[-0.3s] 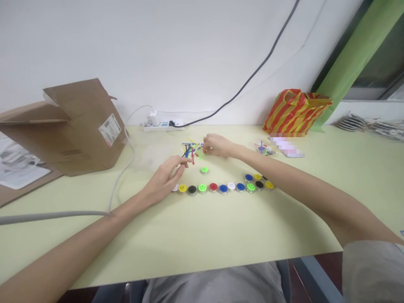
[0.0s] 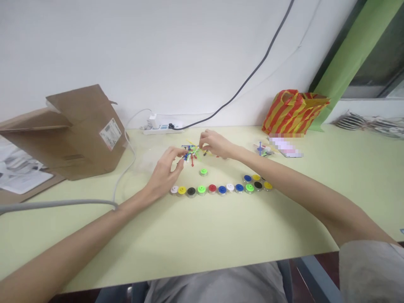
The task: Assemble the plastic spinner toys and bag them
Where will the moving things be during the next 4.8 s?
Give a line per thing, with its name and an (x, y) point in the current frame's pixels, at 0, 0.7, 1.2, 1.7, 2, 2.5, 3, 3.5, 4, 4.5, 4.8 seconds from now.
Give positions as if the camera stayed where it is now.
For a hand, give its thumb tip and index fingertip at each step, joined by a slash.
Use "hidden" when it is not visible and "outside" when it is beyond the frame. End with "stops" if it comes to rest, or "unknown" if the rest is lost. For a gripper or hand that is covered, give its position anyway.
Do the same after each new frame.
green spinner base: (203, 172) (203, 172) (203, 172) (203, 172) (204, 171) (204, 171) (213, 152) (230, 160) (229, 159) (229, 150) (228, 151)
green arrow pointer: (198, 149) (203, 163) (203, 168) (204, 168) (202, 168) (201, 170) (210, 152) (229, 159) (229, 157) (228, 149) (228, 150)
red spinner with arrow: (227, 155) (227, 155) (227, 155) (227, 155) (227, 155) (227, 155) (227, 155) (227, 155) (228, 153) (230, 145) (230, 146)
left hand: (183, 159)/(190, 154) (202, 161)/(195, 171) (202, 171)/(192, 177) (203, 173)/(192, 180) (202, 172)/(196, 180) (198, 161)/(198, 174) (198, 159)/(200, 174) (198, 164)/(199, 174) stops
right hand: (203, 148)/(201, 150) (202, 166)/(211, 168) (207, 172)/(214, 173) (205, 170)/(212, 173) (205, 171)/(205, 171) (206, 168)/(206, 170) (219, 151)/(216, 155) (233, 160)/(232, 159) (233, 159)/(227, 156) (230, 150)/(227, 146) (231, 148)/(224, 141)

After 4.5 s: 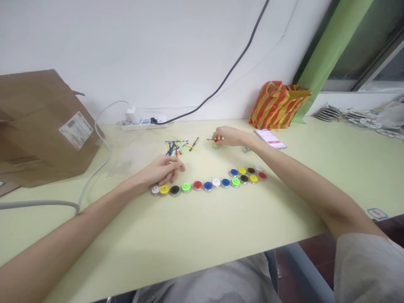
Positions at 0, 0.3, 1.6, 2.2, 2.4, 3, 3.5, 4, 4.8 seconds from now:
blue arrow pointer: hidden hidden hidden hidden hidden hidden (180, 142) (174, 139) (195, 156)
left hand: (183, 165)/(183, 173) (183, 164)/(184, 173) (184, 165)/(184, 173) (179, 162)/(180, 169) (178, 161)/(180, 168) (170, 155)/(173, 161) (169, 155)/(172, 162) (170, 157)/(173, 162) (178, 159)/(183, 159)
right hand: (217, 145)/(214, 142) (217, 143)/(210, 136) (203, 149)/(192, 148) (180, 152)/(185, 149) (183, 151)/(187, 149) (199, 143)/(194, 140) (186, 142)/(183, 139) (177, 140)/(175, 141) (200, 160)/(201, 156)

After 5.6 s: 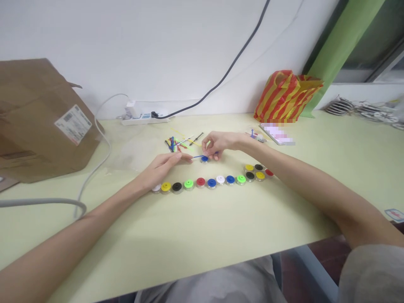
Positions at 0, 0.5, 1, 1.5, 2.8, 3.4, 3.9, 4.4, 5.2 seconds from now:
blue spinner base: (205, 159) (205, 159) (205, 161) (205, 161) (225, 146) stops
blue arrow pointer: (201, 157) (202, 159) (202, 160) (201, 163) (222, 146) stops
yellow spinner base: (249, 167) (249, 167) (249, 167) (249, 167) (249, 167) (249, 167) (232, 161) (219, 161) (192, 161)
left hand: (184, 154)/(194, 159) (184, 155)/(194, 163) (185, 156)/(195, 165) (184, 154)/(194, 166) (182, 154)/(189, 167) (181, 153)/(189, 167) (181, 153)/(189, 167) (182, 155)/(192, 161) (184, 157)/(194, 160)
right hand: (204, 160)/(207, 156) (205, 162)/(209, 158) (209, 159)/(207, 159) (207, 161)/(205, 160) (228, 147)/(227, 146) (239, 148)/(241, 145) (238, 161)/(235, 161) (195, 159)/(189, 161) (194, 142)/(196, 140)

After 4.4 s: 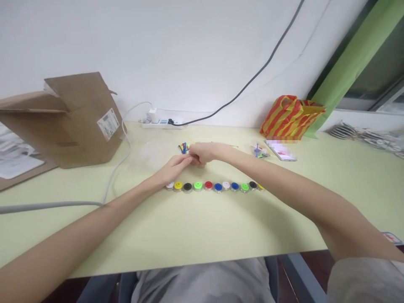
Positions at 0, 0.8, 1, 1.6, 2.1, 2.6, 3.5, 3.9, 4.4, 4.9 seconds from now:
yellow spinner base: (226, 167) (205, 164) stops
yellow arrow pointer: hidden hidden hidden (205, 151) (204, 152) (208, 142) (202, 158) (202, 160) (201, 162) (198, 163)
left hand: (195, 158)/(202, 165) (197, 160)/(204, 165) (198, 161)/(205, 165) (201, 167)/(209, 168) (198, 165)/(207, 166) (184, 150)/(191, 151) (194, 162)/(201, 163) (196, 166)/(202, 168) (195, 165)/(203, 167) (186, 151)/(193, 160)
right hand: (205, 163)/(200, 165) (205, 149)/(206, 147) (203, 147)/(204, 145) (212, 150)/(212, 153) (213, 150)/(212, 153) (220, 140)/(215, 141) (208, 165)/(213, 163) (209, 164)/(212, 165) (210, 162)/(207, 165) (206, 163)/(204, 166)

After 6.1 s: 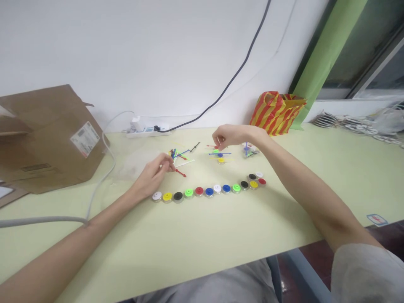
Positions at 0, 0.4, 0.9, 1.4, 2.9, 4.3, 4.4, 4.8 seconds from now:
black spinner base: (252, 177) (252, 177) (241, 174) (200, 174) stops
black arrow pointer: (194, 147) (194, 147) (194, 147) hidden (200, 168) (195, 176) stops
red arrow pointer: (179, 172) (185, 164) stops
right hand: (221, 151)/(220, 148) (260, 175)/(255, 171) (245, 174)/(243, 177) (193, 154)/(189, 157) (200, 173)/(203, 170) (199, 174)/(200, 174) (198, 175)/(198, 175) (202, 173)/(199, 175)

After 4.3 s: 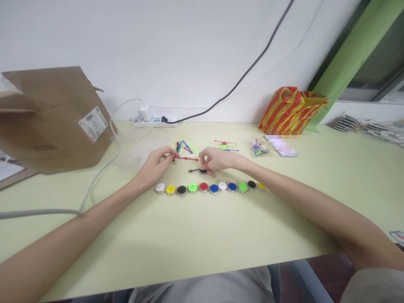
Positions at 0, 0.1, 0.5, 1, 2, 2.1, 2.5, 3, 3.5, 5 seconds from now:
black spinner base: (203, 171) (203, 171) (204, 169) (212, 160) (228, 159) (228, 159) (228, 159) (228, 159) (228, 159) hidden
black arrow pointer: (199, 170) (199, 170) (199, 171) (207, 161) (230, 158) (230, 158) (230, 158) (230, 158) (230, 158) hidden
white spinner base: (267, 174) (267, 174) (267, 174) (267, 174) (267, 174) (267, 174) (266, 173) (203, 170) stops
white arrow pointer: (195, 154) (195, 154) (195, 154) (195, 154) (195, 154) (195, 154) (195, 154) hidden hidden (194, 169)
right hand: (204, 168)/(205, 169) (202, 169)/(203, 170) (207, 167)/(204, 170) (219, 158)/(215, 162) (238, 155)/(237, 151) (252, 161)/(249, 157) (273, 175)/(272, 175) (206, 171)/(204, 170) (194, 157)/(192, 158) (206, 169)/(207, 168)

